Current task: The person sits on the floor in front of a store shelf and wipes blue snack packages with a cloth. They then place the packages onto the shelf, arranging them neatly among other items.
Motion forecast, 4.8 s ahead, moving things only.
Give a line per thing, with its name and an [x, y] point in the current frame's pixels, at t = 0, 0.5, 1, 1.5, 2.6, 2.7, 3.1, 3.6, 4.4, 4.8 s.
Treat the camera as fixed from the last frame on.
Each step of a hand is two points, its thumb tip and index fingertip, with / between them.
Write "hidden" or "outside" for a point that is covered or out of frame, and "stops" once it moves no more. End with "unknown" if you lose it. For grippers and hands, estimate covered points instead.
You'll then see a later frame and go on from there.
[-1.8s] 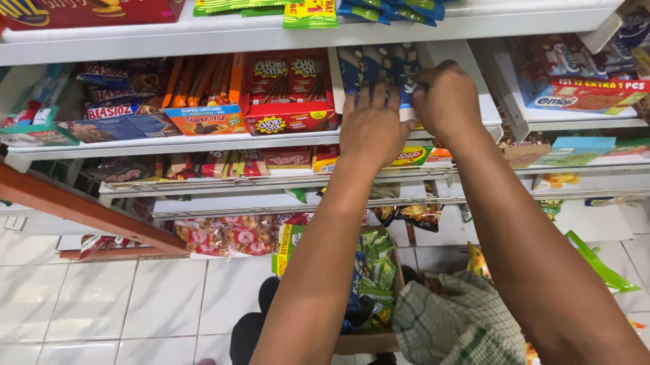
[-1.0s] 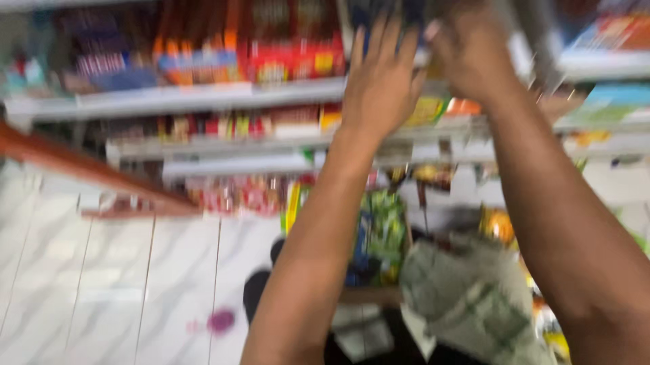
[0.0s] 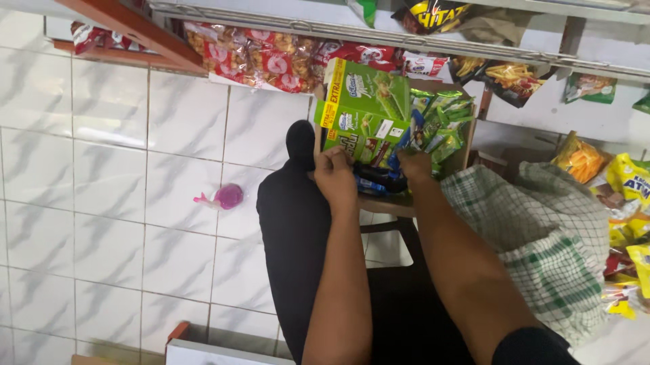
blue Kalpa snack packet: [410, 135] [410, 121] [449, 223] [456, 301] outside outside [511, 308] [487, 304] [498, 278] [510, 286]
green and white checked cloth: [533, 243] [533, 243] [533, 243] [528, 242] [535, 263] stops
left hand: [337, 150]/[344, 151] [349, 150]/[354, 152] [405, 171]/[397, 168] [413, 199]/[414, 197] [443, 231]/[440, 213] [442, 234]/[441, 211] [394, 180]/[387, 172] [415, 189]/[412, 185] [422, 193]/[418, 180] [420, 196]/[416, 176]
right hand: [398, 151]/[400, 157] [382, 149]/[401, 153] [390, 214]/[394, 195] [437, 220]/[444, 217] [449, 195]/[446, 193] [451, 197]/[452, 193] [454, 200]/[455, 191] [441, 204]/[446, 194] [435, 203]/[434, 193] [445, 189]/[442, 186]

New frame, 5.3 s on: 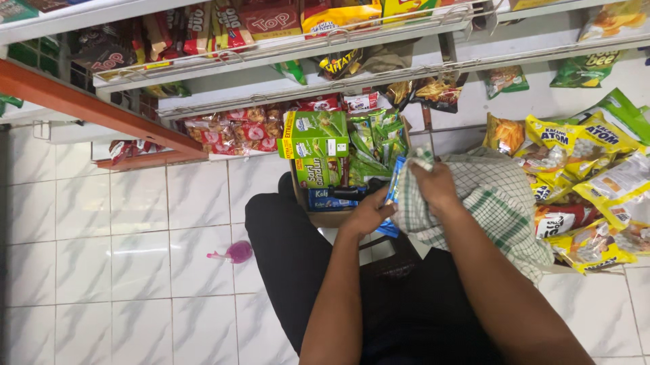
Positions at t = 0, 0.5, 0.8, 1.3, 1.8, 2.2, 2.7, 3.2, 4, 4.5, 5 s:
blue Kalpa snack packet: [392, 196] [396, 201] [373, 174] [346, 173] [385, 178] [392, 193] [391, 201] [357, 181] [381, 226] [372, 187] [377, 183]
left hand: [398, 208]/[400, 187] [401, 221]/[405, 205] [357, 175]/[348, 171] [340, 171]/[344, 171] [387, 189]/[388, 178] [393, 200]/[392, 181] [397, 212]/[401, 197] [358, 174]/[360, 170] [392, 209]/[388, 193] [361, 181]/[364, 179] [381, 189]/[386, 183]
right hand: [411, 164]/[407, 167] [413, 161]/[411, 161] [406, 174]/[405, 171] [419, 157]/[423, 176] [392, 177]/[400, 181] [398, 170]/[397, 169] [407, 160]/[406, 164] [384, 183]/[389, 185] [390, 186]/[390, 184] [390, 209]/[393, 201] [388, 198]/[392, 194]

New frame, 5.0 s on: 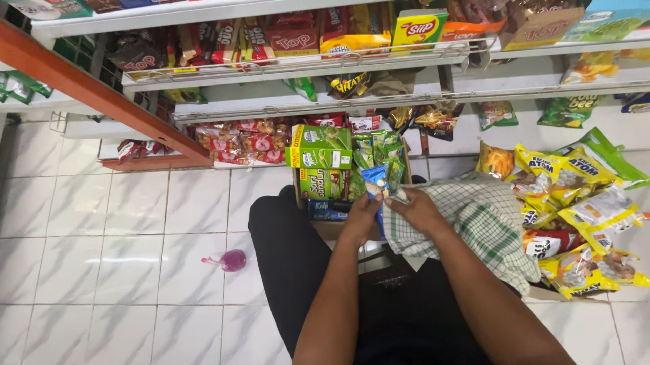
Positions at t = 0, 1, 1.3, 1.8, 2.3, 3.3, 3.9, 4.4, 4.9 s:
blue Kalpa snack packet: [377, 191] [392, 198] [360, 188] [383, 208] [391, 219] [373, 188] [368, 184] [393, 202] [399, 210]
left hand: [381, 195]/[386, 191] [382, 203]/[379, 195] [355, 183]/[356, 181] [385, 196]/[391, 200] [397, 218]/[403, 208] [366, 184]/[370, 186] [368, 187]/[373, 186] [392, 205]/[394, 203] [400, 211]/[401, 209]
right hand: [387, 201]/[391, 200] [416, 170]/[415, 170] [387, 202]/[389, 201] [389, 190]/[391, 194] [399, 178]/[397, 184] [389, 199]/[397, 207] [384, 193]/[398, 204] [402, 181]/[408, 193] [417, 175]/[411, 182]

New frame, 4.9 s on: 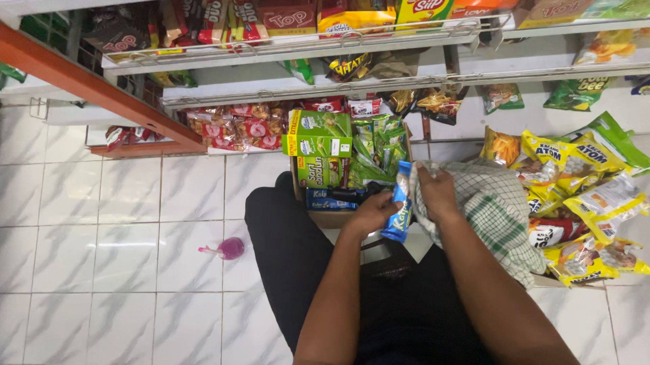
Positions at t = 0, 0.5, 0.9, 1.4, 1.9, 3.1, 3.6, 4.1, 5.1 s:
blue Kalpa snack packet: [400, 202] [392, 194] [359, 175] [375, 198] [343, 180] [344, 172] [327, 175] [336, 168] [348, 179]
green and white checked cloth: [479, 213] [472, 209] [456, 215] [459, 211] [454, 215] [498, 205] [491, 213] stops
black barcode scanner: [355, 194] [355, 194] [355, 194] [355, 194] [355, 194] [355, 194] [341, 163] [349, 168] [369, 182]
left hand: [401, 204]/[402, 201] [387, 192]/[384, 190] [354, 179]/[376, 179] [385, 194]/[391, 181] [338, 172]/[348, 170] [350, 173]/[350, 171] [330, 173]/[329, 167] [336, 166]/[343, 168] [354, 181]/[352, 171]
right hand: [419, 165]/[413, 172] [395, 176]/[393, 177] [361, 215]/[362, 184] [370, 200]/[373, 187] [373, 213]/[371, 195] [451, 151]/[465, 152] [341, 199]/[339, 185] [339, 199]/[338, 188] [393, 207]/[390, 181]

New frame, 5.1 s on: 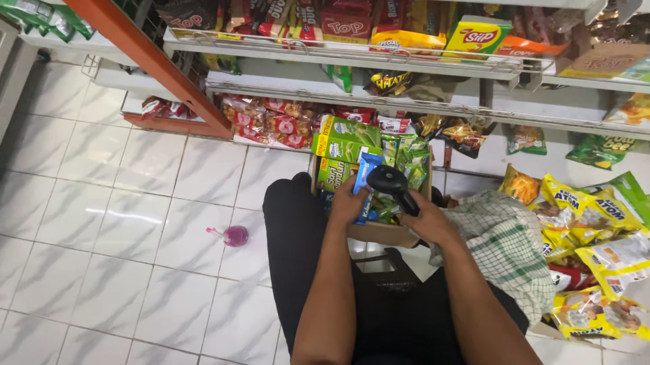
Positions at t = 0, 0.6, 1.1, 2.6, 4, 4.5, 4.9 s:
blue Kalpa snack packet: [364, 185] [362, 188] [376, 191] outside hidden hidden hidden
black barcode scanner: [392, 186] [401, 204] hidden [370, 211] stops
left hand: [369, 187]/[368, 177] [373, 187]/[366, 183] [376, 188]/[383, 189] outside [391, 150]/[390, 146] outside outside
right hand: [401, 219]/[402, 194] [397, 222]/[407, 221] [395, 226]/[392, 218] outside outside outside outside

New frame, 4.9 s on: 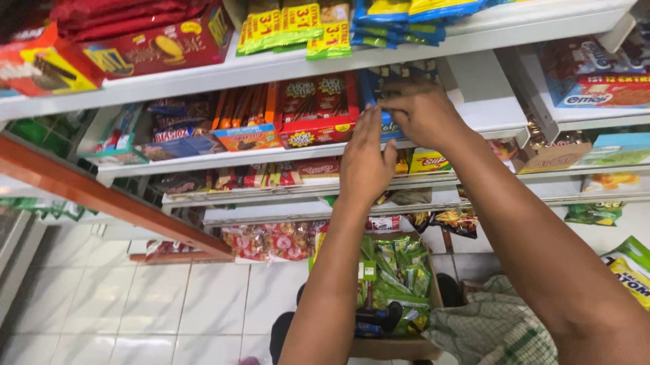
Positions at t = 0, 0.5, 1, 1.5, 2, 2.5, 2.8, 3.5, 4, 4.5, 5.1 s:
blue Kalpa display box: [401, 103] [398, 107] [399, 105] [399, 96] [407, 108] [406, 114] [410, 116] [404, 106] hidden hidden hidden
green Sari Gandum box: [342, 295] [342, 295] [342, 295] [342, 295] [342, 295] [342, 295] [342, 295] [342, 295] [342, 295] [342, 295] [354, 250]
left hand: [390, 146]/[374, 109] [391, 144]/[378, 117] [393, 143]/[379, 117] [402, 135]/[378, 106] [414, 122]/[387, 104] [414, 130]/[392, 96] [417, 130]/[393, 93] [366, 266]/[362, 256] [352, 299]/[355, 301] [320, 303]/[328, 302] [290, 312]/[311, 298]
right hand: [395, 115]/[383, 105] [429, 120]/[433, 97] [432, 112]/[432, 95] [424, 120]/[424, 101] [419, 72]/[436, 45] [413, 65]/[414, 47] [401, 69]/[402, 49] [425, 265]/[422, 254] [411, 327]/[409, 325] [363, 323]/[364, 316] [354, 321]/[362, 294]

